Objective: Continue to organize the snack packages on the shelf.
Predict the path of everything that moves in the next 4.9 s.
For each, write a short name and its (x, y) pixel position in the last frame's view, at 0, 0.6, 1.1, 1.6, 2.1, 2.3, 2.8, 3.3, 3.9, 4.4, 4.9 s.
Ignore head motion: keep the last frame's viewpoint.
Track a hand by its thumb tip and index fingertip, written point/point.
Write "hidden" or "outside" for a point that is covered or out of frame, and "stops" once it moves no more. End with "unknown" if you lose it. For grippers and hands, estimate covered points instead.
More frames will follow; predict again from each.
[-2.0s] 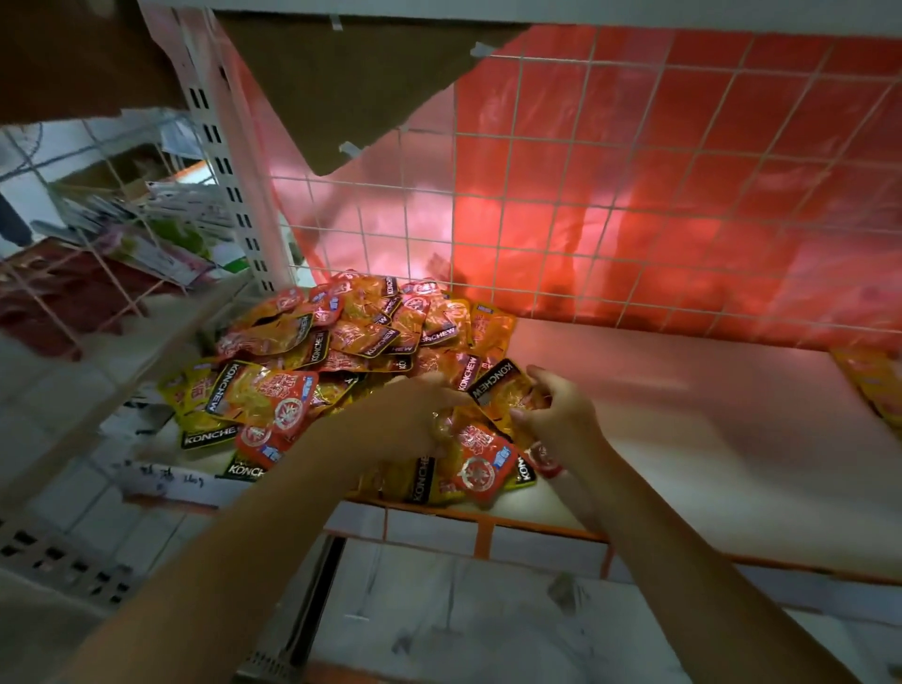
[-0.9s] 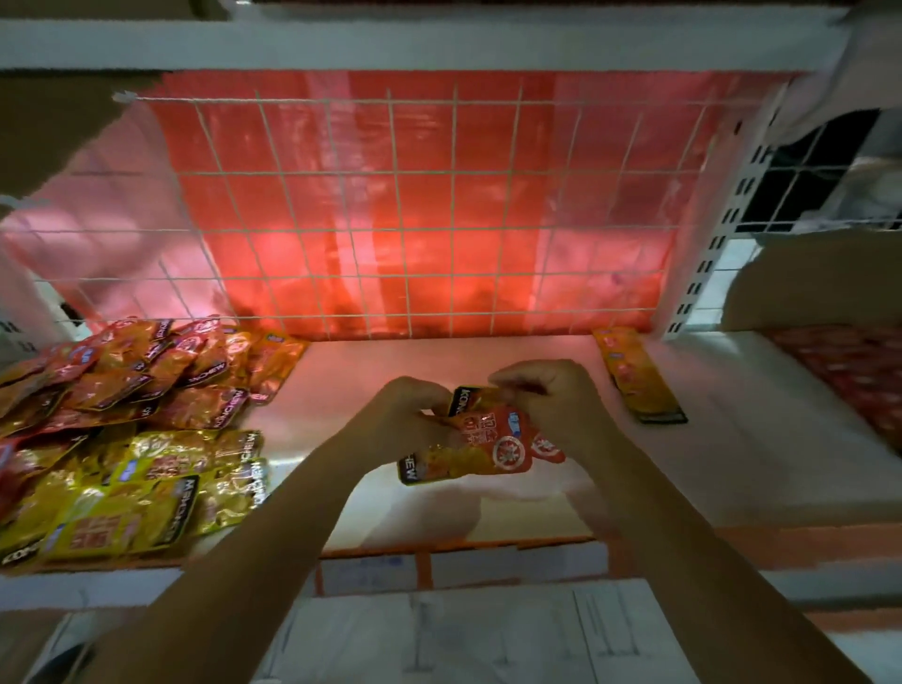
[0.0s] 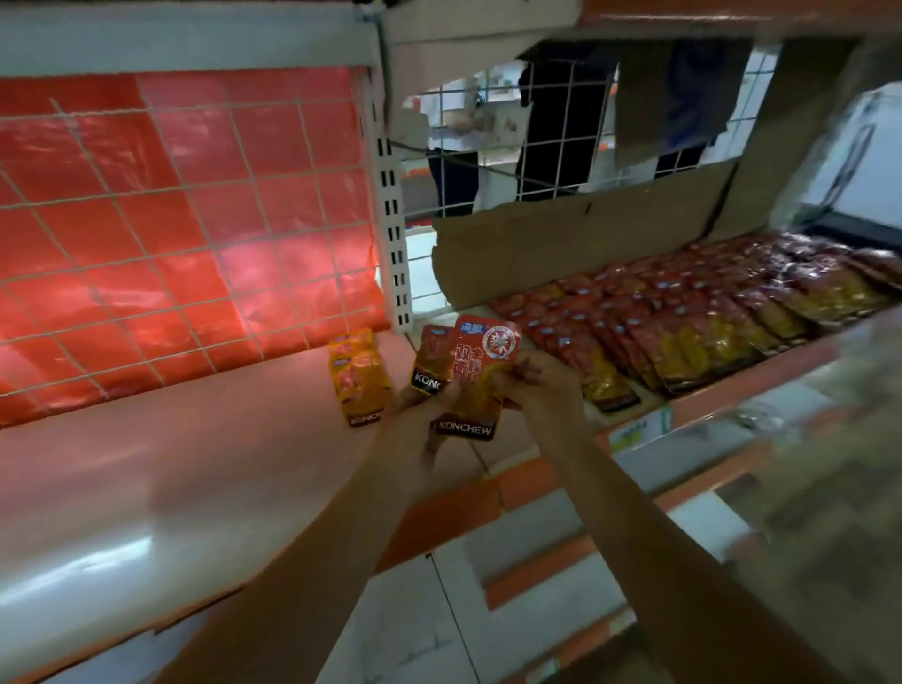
red Konchew snack packet: (476, 378) (606, 368) (614, 377) stops
red Konchew snack packet: (373, 361) (463, 365) (462, 357) (489, 364) (484, 333) (483, 327) (475, 319) (488, 326) stops
right hand: (498, 382)/(497, 379) (621, 356)/(610, 338) (552, 358)/(549, 340) (505, 351)/(489, 334) (487, 351)/(490, 324) (482, 354)/(490, 320) (464, 341)/(473, 313) (238, 412)/(225, 368) outside outside outside

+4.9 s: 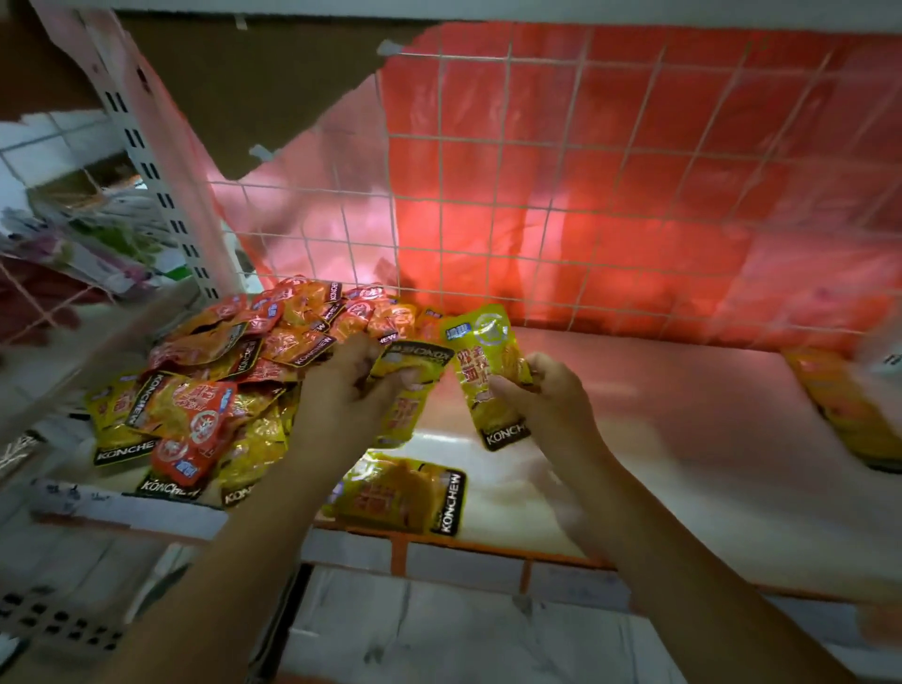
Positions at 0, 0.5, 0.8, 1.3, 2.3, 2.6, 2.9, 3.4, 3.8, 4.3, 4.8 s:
yellow Konchew snack packet: (488, 375) (810, 424) outside (900, 470) (870, 417) (870, 417) (870, 417) hidden hidden hidden hidden
yellow Konchew snack packet: (404, 388) (743, 412) (866, 431) (901, 422) outside outside stops
yellow Konchew snack packet: (399, 494) (399, 494) (399, 494) (399, 494) (399, 494) (399, 494) (399, 494) (399, 494) (377, 482) (388, 477) (429, 455)
yellow Konchew snack packet: (254, 451) (254, 451) (254, 451) (254, 451) (254, 451) (254, 451) (254, 451) (254, 451) (254, 451) (284, 437) (328, 437)
left hand: (419, 377)/(384, 378) (722, 384)/(733, 374) (826, 419)/(820, 411) (886, 447)/(853, 417) (877, 483)/(853, 462) (822, 449)/(798, 424) (666, 420)/(652, 396) (321, 457)/(312, 453) (275, 462)/(231, 440) (294, 477)/(282, 415) (355, 458)/(312, 381)
right hand: (486, 379)/(501, 382) (787, 429)/(810, 421) (901, 439)/outside outside outside (873, 429)/(836, 402) (709, 415)/(679, 391) (402, 454)/(397, 419) (352, 477)/(363, 426) (363, 468)/(380, 421) (411, 431)/(424, 397)

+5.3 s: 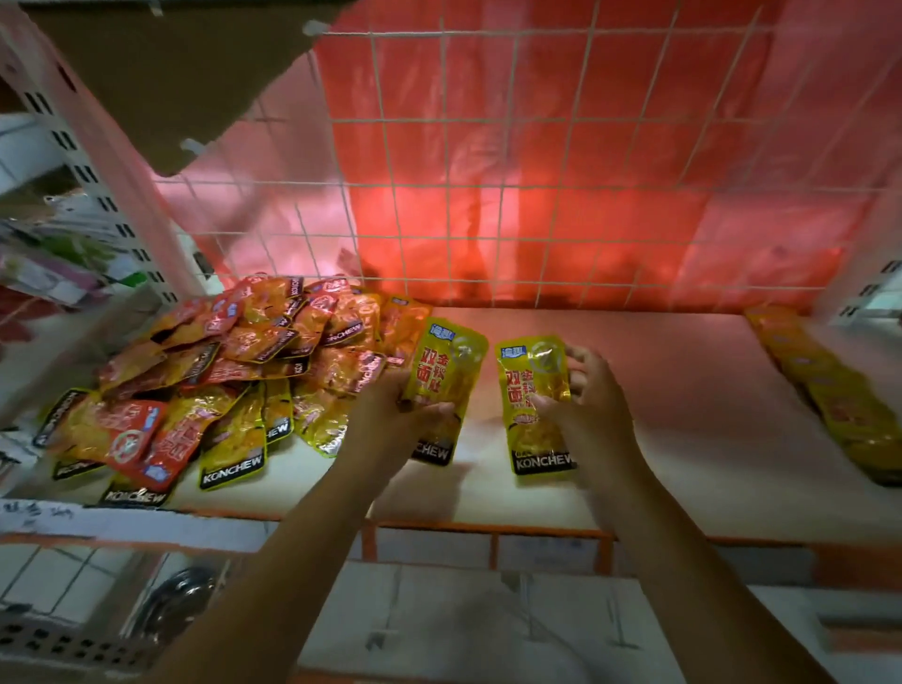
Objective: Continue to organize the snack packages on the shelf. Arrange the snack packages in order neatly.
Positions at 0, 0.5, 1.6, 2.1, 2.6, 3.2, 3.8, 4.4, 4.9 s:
yellow Konchew snack packet: (537, 406) (848, 419) (863, 396) hidden hidden hidden hidden hidden hidden
yellow Konchew snack packet: (443, 389) (756, 404) (893, 471) (900, 475) outside stops
red Konchew snack packet: hidden hidden hidden hidden hidden hidden (134, 365) (164, 382) (128, 360)
red Konchew snack packet: (101, 427) (101, 427) (101, 427) (101, 427) (101, 427) (122, 432) (142, 436) (132, 461) (132, 461)
left hand: (450, 411)/(452, 397) (761, 408)/(756, 400) outside/(877, 435) (884, 458)/(821, 423) (550, 442)/(531, 421) (121, 405)/(115, 379) (156, 402)/(147, 380) (115, 380)/(174, 387) (123, 370)/(116, 367)
right hand: (534, 400)/(553, 348) (838, 417)/(877, 356) (890, 450)/(876, 398) (878, 442)/(861, 395) (623, 420)/(600, 390) (227, 384)/(210, 361) (158, 390)/(156, 367) (217, 401)/(205, 402) (223, 380)/(178, 375)

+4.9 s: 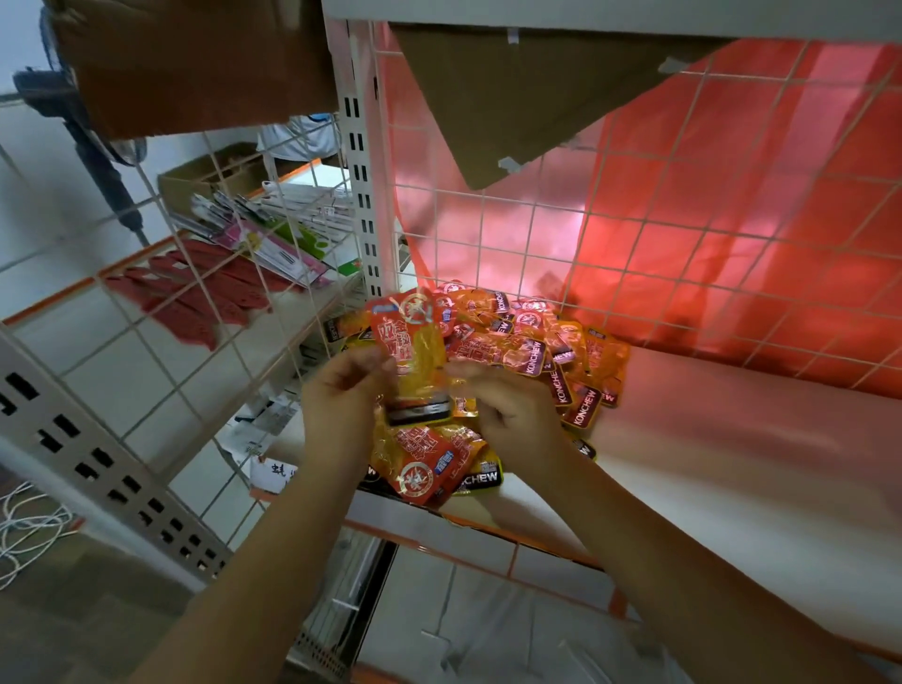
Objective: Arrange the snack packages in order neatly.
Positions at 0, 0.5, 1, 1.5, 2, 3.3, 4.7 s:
red Konchew snack packet: (409, 355) (402, 389) (642, 403) outside outside outside hidden
red Konchew snack packet: hidden (472, 388) (721, 425) outside outside outside hidden
left hand: (397, 363)/(398, 360) (377, 379)/(374, 378) (622, 404)/(648, 387) outside outside outside (769, 471)/(725, 450)
right hand: (478, 390)/(443, 378) (466, 411)/(487, 372) (712, 431)/(711, 412) outside outside outside (822, 483)/(787, 461)

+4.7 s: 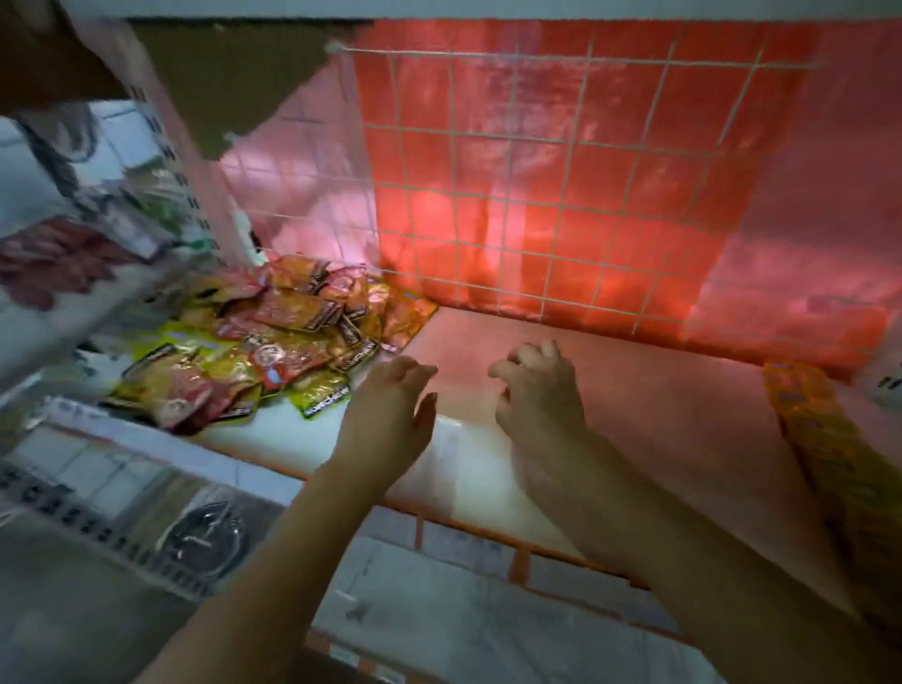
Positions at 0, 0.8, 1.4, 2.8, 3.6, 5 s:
red Konchew snack packet: (162, 388) (167, 388) (163, 372) (874, 583) outside outside
red Konchew snack packet: hidden (273, 320) (306, 310) outside outside outside
left hand: (439, 395)/(437, 383) (176, 376)/(133, 407) (171, 372)/(143, 328) (818, 575)/(820, 549) outside outside
right hand: (516, 410)/(499, 393) (284, 315)/(297, 297) (325, 339)/(327, 314) outside outside outside

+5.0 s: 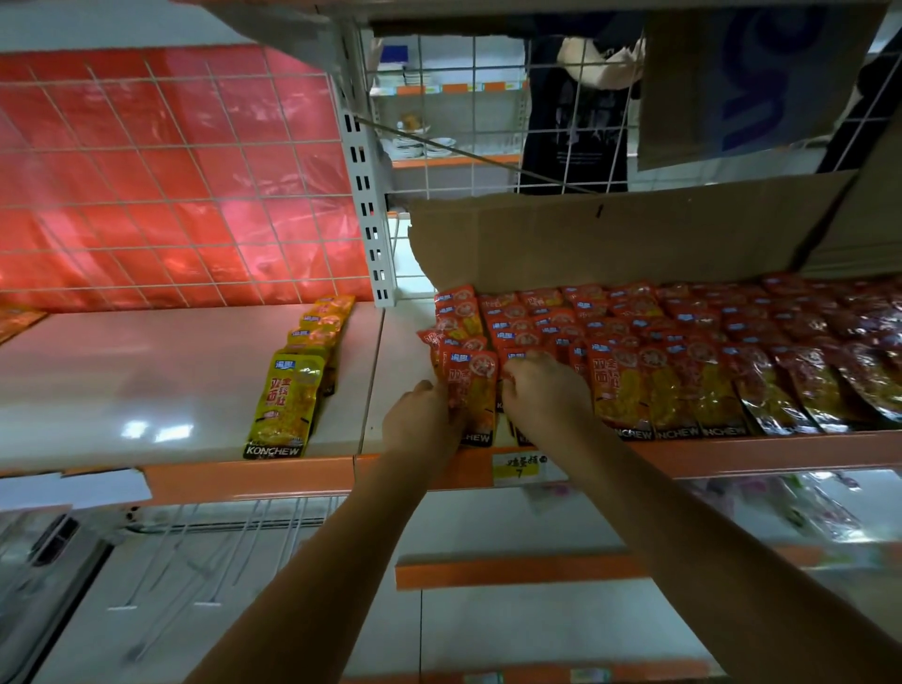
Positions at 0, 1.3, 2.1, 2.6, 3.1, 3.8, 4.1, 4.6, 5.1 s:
red Konchew snack packet: hidden hidden outside outside outside (106, 347) (166, 371) (196, 382) (236, 366)
yellow Konchew snack packet: hidden hidden hidden outside outside (199, 339) (278, 374) (286, 403) (255, 425)
left hand: (469, 399)/(449, 382) outside outside outside outside (116, 352)/(109, 334) (177, 371)/(168, 356) (205, 381)/(201, 369) (245, 361)/(254, 350)
right hand: (509, 369)/(507, 371) outside outside outside (0, 343)/outside (205, 351)/(193, 339) (275, 391)/(272, 371) (277, 413)/(292, 383) (272, 389)/(279, 364)

